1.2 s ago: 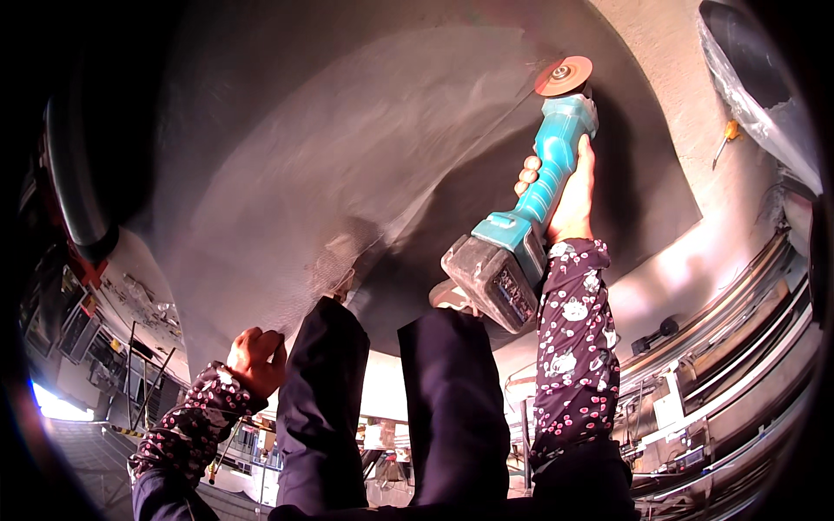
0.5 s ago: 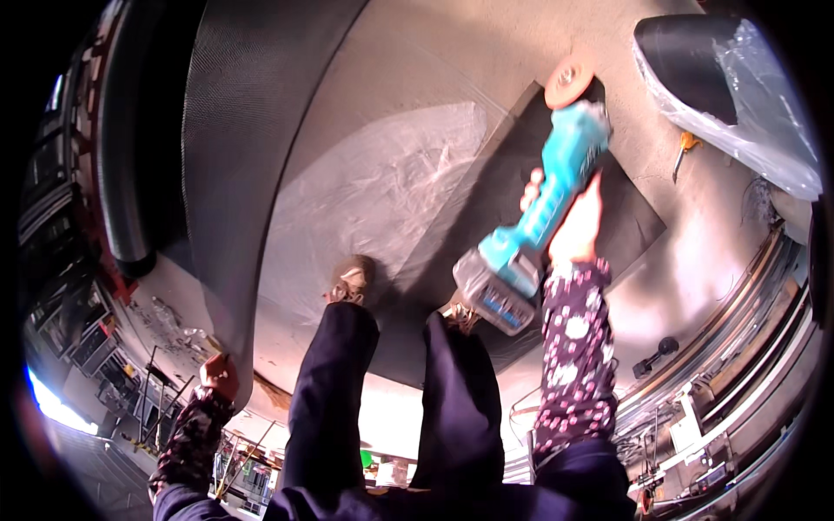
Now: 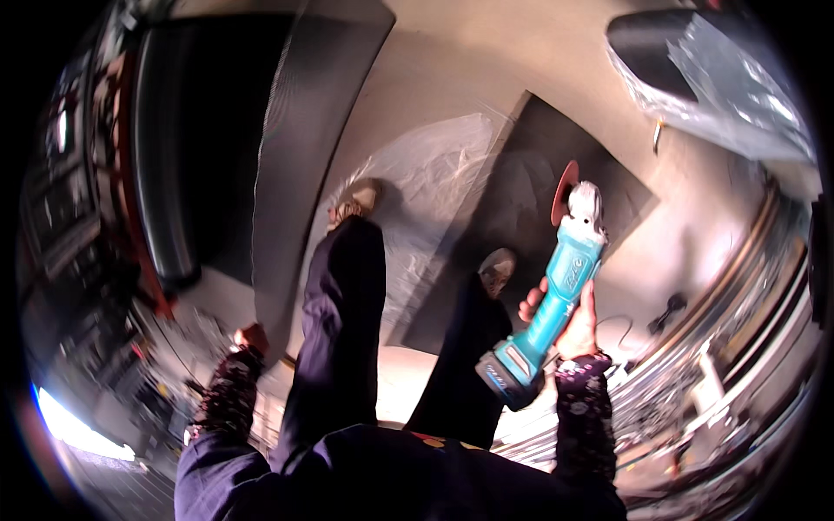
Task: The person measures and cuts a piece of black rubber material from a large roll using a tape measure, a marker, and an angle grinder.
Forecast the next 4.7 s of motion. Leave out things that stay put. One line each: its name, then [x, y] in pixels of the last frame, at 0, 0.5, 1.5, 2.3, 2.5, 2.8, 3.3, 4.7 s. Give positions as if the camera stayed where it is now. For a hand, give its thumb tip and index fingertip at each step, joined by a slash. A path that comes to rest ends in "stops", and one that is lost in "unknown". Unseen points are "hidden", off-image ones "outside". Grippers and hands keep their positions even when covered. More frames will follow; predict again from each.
teal cordless angle grinder: [558, 297] [455, 371] [357, 352] [402, 500] hidden hidden hidden hidden
cut black sheet: [308, 150] [297, 139] [429, 261] [539, 444] [387, 501] hidden hidden hidden
left hand: [261, 325]/[260, 329] [234, 274]/[225, 278] [470, 227]/[466, 223] [479, 504]/[469, 505] outside unknown
right hand: [597, 274]/[546, 280] [441, 387]/[446, 365] [365, 348]/[362, 349] [468, 506]/[484, 506] outside outside unknown

